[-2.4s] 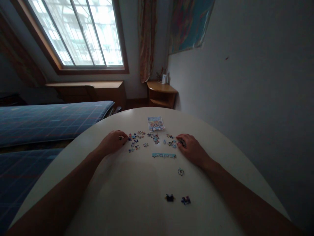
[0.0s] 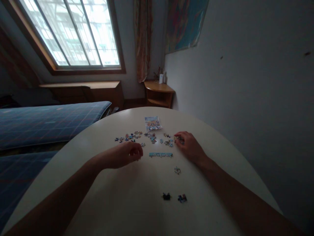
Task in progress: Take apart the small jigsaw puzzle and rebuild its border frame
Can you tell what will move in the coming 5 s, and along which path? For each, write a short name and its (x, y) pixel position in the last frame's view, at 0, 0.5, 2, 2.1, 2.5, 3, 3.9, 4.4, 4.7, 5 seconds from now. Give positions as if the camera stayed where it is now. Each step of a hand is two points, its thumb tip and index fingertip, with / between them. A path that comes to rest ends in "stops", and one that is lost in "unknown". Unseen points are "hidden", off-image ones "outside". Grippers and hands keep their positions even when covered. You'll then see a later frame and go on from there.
navy and tan edge puzzle piece: (140, 156) (156, 192) (158, 201) stops
left hand: (140, 158)/(141, 159) (153, 195)/(153, 193) (146, 150)/(148, 147) (137, 143)/(138, 137) (133, 142)/(134, 137) (137, 142)/(140, 139) (145, 155)/(148, 149) (162, 195)/(169, 165) stops
right hand: (177, 139)/(174, 137) (174, 175)/(173, 178) (175, 144)/(174, 143) (179, 139)/(178, 134) (177, 140)/(176, 136) (174, 143)/(170, 134) (175, 143)/(171, 141) (181, 151)/(173, 148) (178, 153)/(176, 150) (178, 154)/(178, 152)

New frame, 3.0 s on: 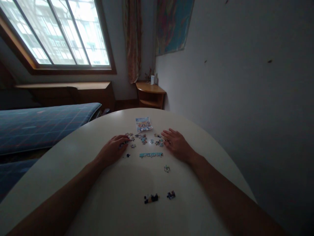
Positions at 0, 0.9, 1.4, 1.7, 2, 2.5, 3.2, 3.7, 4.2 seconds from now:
dark blue and tan edge puzzle piece: hidden hidden (169, 149) (170, 148) (170, 149) (169, 152) (159, 195) stops
left hand: (128, 143)/(131, 141) (135, 156)/(139, 150) (153, 194)/(159, 164) (152, 196)/(160, 165) stops
right hand: (164, 142)/(161, 134) (165, 142)/(161, 141) (171, 150)/(163, 148) (168, 152)/(166, 149) (168, 153)/(168, 151) (168, 153)/(167, 152) (162, 194)/(158, 199) (161, 191)/(161, 198) (174, 145)/(174, 145)

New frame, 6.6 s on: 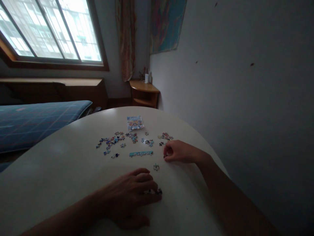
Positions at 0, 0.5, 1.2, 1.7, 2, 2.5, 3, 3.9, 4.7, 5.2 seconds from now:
purple corner puzzle piece: (159, 192) (159, 189) (159, 189) (159, 185) (159, 185) (159, 184) (159, 184) (159, 185) (161, 188) (161, 189)
pink and purple edge puzzle piece: (165, 156) (163, 159) (160, 159) (156, 167) (157, 173) (156, 178) (157, 179) (158, 179) (160, 182) (161, 183)
left hand: (150, 227)/(162, 201) (151, 223)/(162, 196) (151, 222)/(162, 195) (152, 220)/(161, 193) (151, 220)/(160, 193) (151, 216)/(157, 194) (151, 221)/(158, 194) (151, 222)/(157, 194) (151, 228)/(163, 196) (150, 228)/(164, 197)
right hand: (166, 160)/(165, 158) (166, 163)/(162, 158) (161, 161)/(158, 160) (157, 170)/(151, 165) (156, 176)/(150, 168) (155, 181)/(155, 170) (155, 181)/(156, 171) (154, 172)/(155, 168) (175, 143)/(172, 141) (175, 144)/(171, 144)

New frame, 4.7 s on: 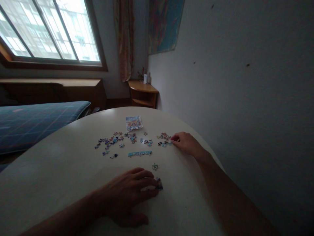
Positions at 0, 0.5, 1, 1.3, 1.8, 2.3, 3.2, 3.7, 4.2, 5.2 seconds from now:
multicolored edge puzzle piece: hidden hidden hidden hidden hidden hidden (164, 145) (163, 145) (163, 145) (157, 175)
right hand: (174, 142)/(171, 141) (174, 144)/(170, 144) (175, 144)/(171, 144) (170, 143)/(168, 143) (175, 138)/(173, 138) (166, 144)/(166, 142) (165, 146)/(164, 145) (162, 146)/(162, 145) (162, 147)/(162, 143) (156, 177)/(154, 176)

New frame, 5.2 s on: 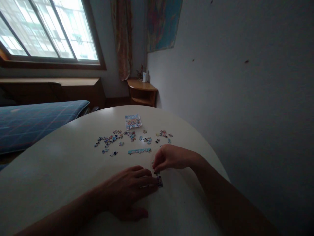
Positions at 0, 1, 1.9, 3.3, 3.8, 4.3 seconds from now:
purple corner puzzle piece: (160, 184) (161, 187) (161, 189) stops
pink and purple edge puzzle piece: (159, 178) (160, 182) (159, 184) stops
multicolored edge puzzle piece: (156, 172) (157, 174) (157, 173) (158, 179) (157, 175) (157, 173)
left hand: (150, 219)/(162, 192) (149, 223)/(161, 193) (150, 227)/(159, 199) stops
right hand: (156, 174)/(153, 173) (157, 172)/(153, 174) (158, 170)/(154, 173) (159, 184)/(154, 176) (158, 175)/(155, 175) (157, 172)/(154, 172)

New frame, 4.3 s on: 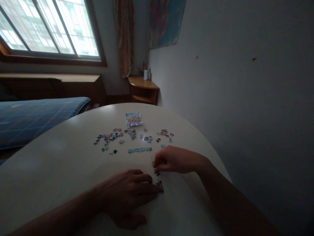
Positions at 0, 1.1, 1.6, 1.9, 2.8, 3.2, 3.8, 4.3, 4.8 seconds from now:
purple corner puzzle piece: (161, 190) (162, 194) (162, 198) stops
left hand: (148, 225)/(161, 199) (149, 230)/(162, 205) (150, 207)/(161, 196) (140, 167)/(148, 158) (134, 160)/(141, 154) (130, 152)/(133, 150) (131, 149)/(134, 148) (131, 152)/(134, 150) (131, 152)/(134, 150)
right hand: (157, 171)/(154, 171) (161, 176)/(162, 173) (169, 137)/(170, 133) (171, 135)/(169, 133) (172, 128)/(170, 128) (165, 132)/(164, 131) (162, 138)/(159, 137) (165, 134)/(162, 130) (164, 134)/(160, 129)

